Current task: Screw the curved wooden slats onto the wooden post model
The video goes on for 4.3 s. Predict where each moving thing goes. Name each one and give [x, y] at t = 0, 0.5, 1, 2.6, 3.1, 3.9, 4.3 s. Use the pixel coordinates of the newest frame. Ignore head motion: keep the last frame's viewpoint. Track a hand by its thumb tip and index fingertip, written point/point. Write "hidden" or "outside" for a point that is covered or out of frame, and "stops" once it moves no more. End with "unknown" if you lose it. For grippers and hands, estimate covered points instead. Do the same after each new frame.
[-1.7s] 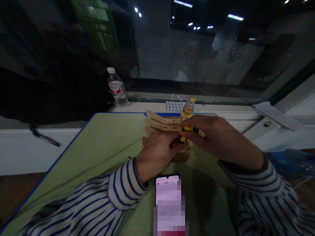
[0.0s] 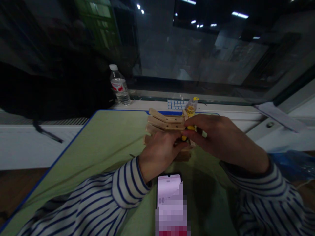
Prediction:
left hand: [187, 143]/[187, 140] [184, 143]/[184, 142] [185, 144]/[190, 142] [185, 141]/[192, 137] [186, 143]/[190, 141] [147, 136]/[147, 134] [149, 148]/[146, 138]
right hand: [186, 134]/[183, 127] [191, 134]/[179, 128] [188, 133]/[185, 129] [189, 133]/[187, 126] [189, 134]/[177, 124] [189, 133]/[180, 126] [191, 134]/[180, 124]

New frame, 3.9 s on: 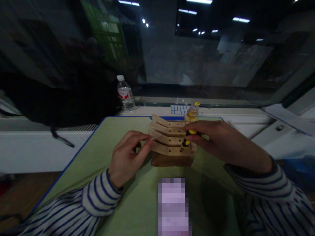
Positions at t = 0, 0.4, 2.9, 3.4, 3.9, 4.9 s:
left hand: [150, 141]/[150, 139] [153, 152]/[150, 142] [157, 160]/[151, 148] [159, 157]/[153, 142] [158, 153]/[155, 139] [161, 152]/[156, 138]

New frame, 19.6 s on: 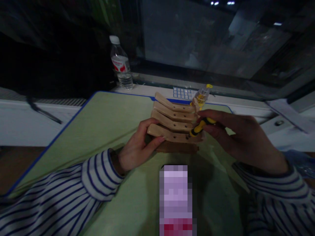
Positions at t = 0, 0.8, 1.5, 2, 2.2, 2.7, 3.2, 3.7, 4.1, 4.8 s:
left hand: [162, 139]/[158, 122] [162, 139]/[158, 122] [162, 139]/[158, 122] [161, 138]/[157, 121] [161, 138]/[157, 122] [160, 139]/[157, 122] [161, 139]/[157, 123] [160, 139]/[157, 123] [160, 139]/[157, 122] [159, 143]/[157, 129]
right hand: [204, 130]/[196, 115] [209, 128]/[196, 111] [204, 129]/[199, 116] [202, 127]/[201, 116] [202, 127]/[199, 116] [206, 129]/[195, 111] [202, 129]/[197, 115] [205, 129]/[197, 112] [203, 129]/[193, 114] [202, 127]/[194, 108]

